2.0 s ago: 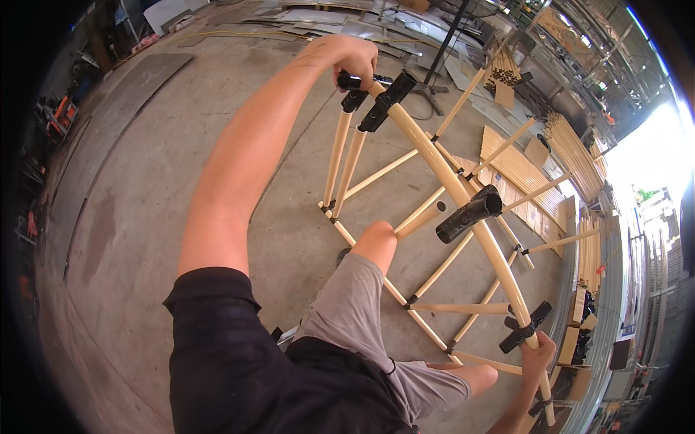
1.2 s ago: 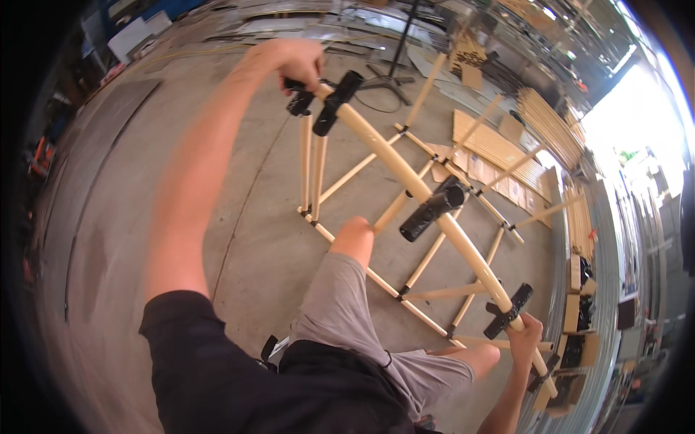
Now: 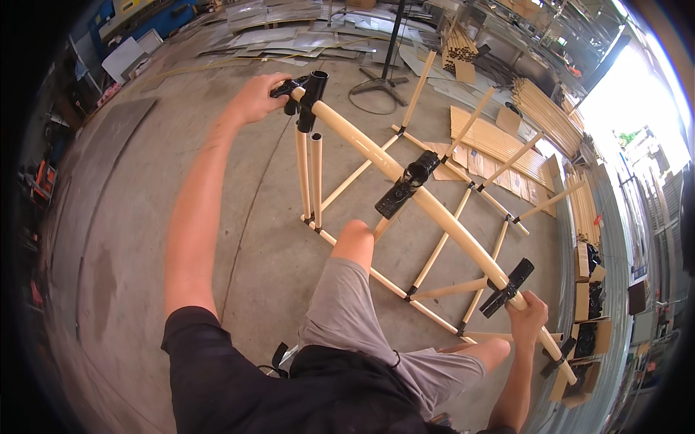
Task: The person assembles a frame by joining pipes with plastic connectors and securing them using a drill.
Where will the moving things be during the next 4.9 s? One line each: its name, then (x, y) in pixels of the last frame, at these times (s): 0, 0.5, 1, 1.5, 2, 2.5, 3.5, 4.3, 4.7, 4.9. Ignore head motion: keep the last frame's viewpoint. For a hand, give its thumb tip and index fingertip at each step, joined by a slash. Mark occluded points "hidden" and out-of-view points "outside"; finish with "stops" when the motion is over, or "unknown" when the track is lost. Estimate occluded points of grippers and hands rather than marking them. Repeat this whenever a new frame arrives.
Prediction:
long beige pipe with black connectors: (434, 212) (435, 203) (440, 205) (439, 207) (435, 226) (410, 268) (400, 299) (400, 312) (396, 317) (400, 320)
black plastic pipe connector: (289, 90) (296, 85) (301, 92) (298, 92) (296, 104) (267, 129) (254, 185) (276, 197) (276, 208) (281, 217)
left hand: (287, 100)/(291, 79) (297, 99)/(292, 84) (305, 114)/(294, 106) (306, 114)/(297, 101) (297, 119)/(290, 113) (270, 144)/(262, 138) (239, 179)/(249, 176) (263, 191)/(274, 186) (269, 206)/(272, 195) (278, 208)/(276, 199)
right hand: (511, 303)/(519, 301) (514, 303)/(523, 303) (516, 302)/(526, 302) (516, 303)/(525, 303) (510, 318)/(519, 316) (480, 346)/(490, 343) (473, 358)/(481, 357) (474, 370)/(481, 368) (473, 372)/(481, 372) (478, 374)/(485, 373)

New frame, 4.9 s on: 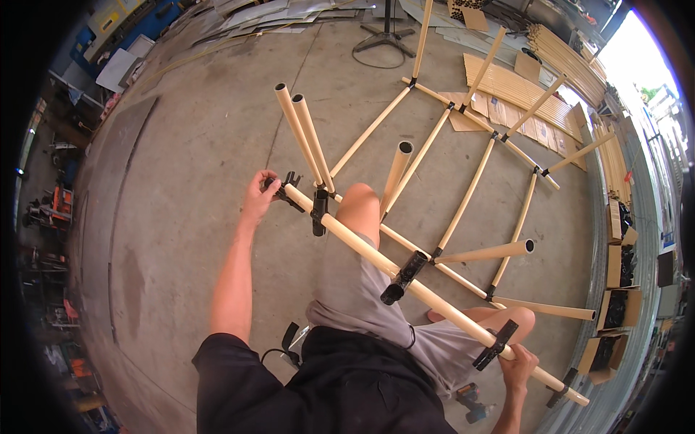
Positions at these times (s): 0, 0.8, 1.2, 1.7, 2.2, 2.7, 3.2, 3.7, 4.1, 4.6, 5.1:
long beige pipe with black connectors: (419, 291) (419, 287) (417, 295) (415, 296) (408, 300) (429, 300) (440, 296) (442, 292) (444, 297) (439, 293) (445, 293)
black plastic pipe connector: (282, 191) (287, 185) (286, 187) (278, 181) (283, 183) (308, 199) (347, 213) (335, 215) (330, 208) (321, 201) (338, 215)
left hand: (278, 183)/(275, 173) (290, 174)/(288, 175) (291, 179)/(288, 173) (288, 186)/(280, 171) (275, 191)/(269, 171) (381, 250)/(377, 241) (387, 245)/(376, 242) (392, 241)/(369, 244) (393, 233)/(366, 247) (399, 240)/(387, 240) (391, 248)/(387, 234)
right hand: (501, 352)/(509, 351) (503, 349)/(512, 347) (496, 349)/(505, 349) (494, 346)/(498, 344) (482, 343)/(486, 340) (489, 339)/(495, 335) (493, 325)/(499, 324) (488, 322)/(497, 323) (478, 328)/(490, 325) (486, 326)/(491, 323) (492, 327)/(502, 317)

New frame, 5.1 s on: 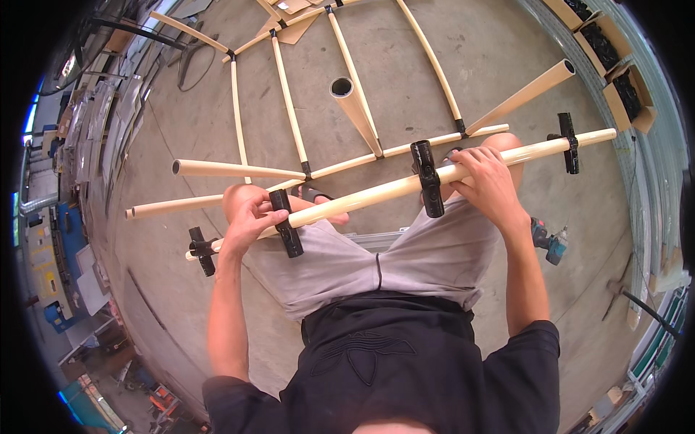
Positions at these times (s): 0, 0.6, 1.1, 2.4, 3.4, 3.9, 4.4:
left hand: (285, 212)/(281, 199) (290, 210)/(283, 190) (286, 218)/(281, 195) (289, 208)/(294, 187) stops
right hand: (460, 179)/(459, 159) (302, 220)/(295, 218) (305, 224)/(293, 223) (311, 222)/(311, 204) (311, 218)/(308, 203) (311, 220)/(308, 203) (312, 219)/(310, 209)

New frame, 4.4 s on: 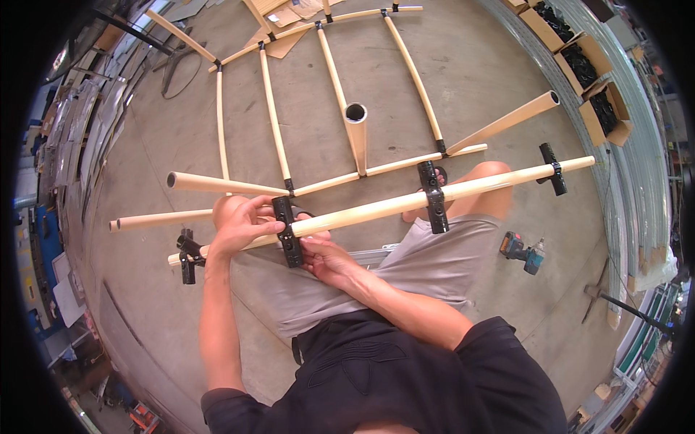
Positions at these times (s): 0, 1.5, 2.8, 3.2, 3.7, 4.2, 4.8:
long beige pipe with black connectors: (369, 212) (365, 208) (370, 209) (368, 210) (371, 210) (367, 211) (347, 209)
black plastic pipe connector: (187, 257) (191, 249) (198, 253) (199, 253) (195, 255) (194, 254) (199, 249)
left hand: (282, 227)/(284, 203) (291, 216)/(291, 193) (292, 218)/(291, 197) (291, 218)/(294, 199) (288, 221)/(290, 201) (287, 221)/(291, 199) (176, 245)/(174, 238)
right hand: (302, 238)/(298, 227) (314, 235)/(302, 236) (311, 239)/(300, 238) (309, 239)/(299, 238) (309, 239)/(298, 238) (312, 248)/(303, 251) (435, 191)/(454, 185)

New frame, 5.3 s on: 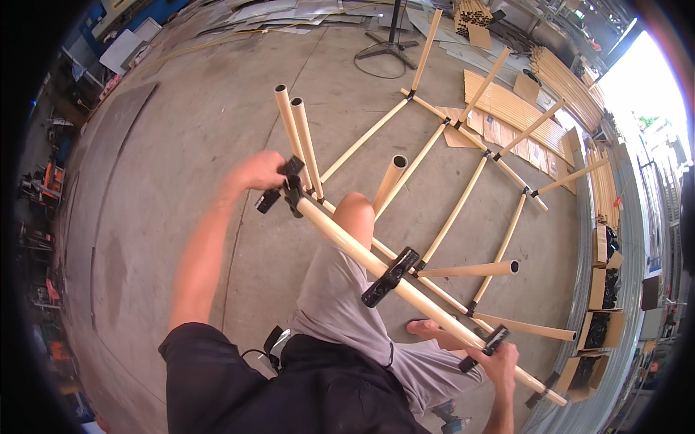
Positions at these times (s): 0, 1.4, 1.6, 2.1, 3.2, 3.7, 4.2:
long beige pipe with black connectors: (418, 301) (468, 156) (458, 143) (464, 147) (458, 168) (461, 163) (468, 171)
black plastic pipe connector: (278, 184) (273, 68) (264, 67) stops
left hand: (292, 180)/(277, 180) (270, 88)/(261, 76) (307, 94)/(294, 87) (315, 89)/(304, 83) (307, 105)/(295, 95) (297, 112)/(287, 100) (403, 160)/(385, 145)
right hand: (472, 351)/(485, 345) (549, 249)/(570, 255) (563, 246)/(585, 251) (563, 248)/(584, 251) (532, 247)/(557, 254) (529, 231)/(551, 238) (524, 229)/(547, 238)

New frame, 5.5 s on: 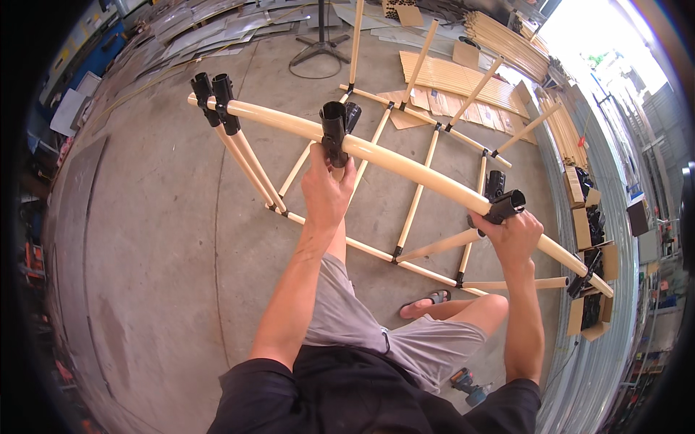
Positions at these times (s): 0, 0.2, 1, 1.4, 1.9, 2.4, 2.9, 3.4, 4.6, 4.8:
long beige pipe with black connectors: (407, 168) (408, 165) (396, 171) (414, 180) (426, 186) (419, 178) (397, 165) (433, 180) (488, 208) (487, 207)
left hand: (352, 159)/(334, 148) (352, 160)/(336, 148) (256, 104)/(259, 114) (249, 105)/(251, 117) (247, 96)/(246, 112) (256, 101)/(250, 108) (286, 99)/(267, 122) (245, 82)/(245, 82) (487, 198)/(484, 180) (491, 190)/(483, 175)
right hand: (472, 210)/(497, 216) (473, 208)/(497, 214) (474, 211)/(492, 214) (473, 221)/(491, 218) (476, 214)/(499, 207) (477, 210)/(499, 201) (485, 213)/(504, 205) (483, 227)/(502, 193) (457, 227)/(445, 199) (462, 225)/(443, 202)

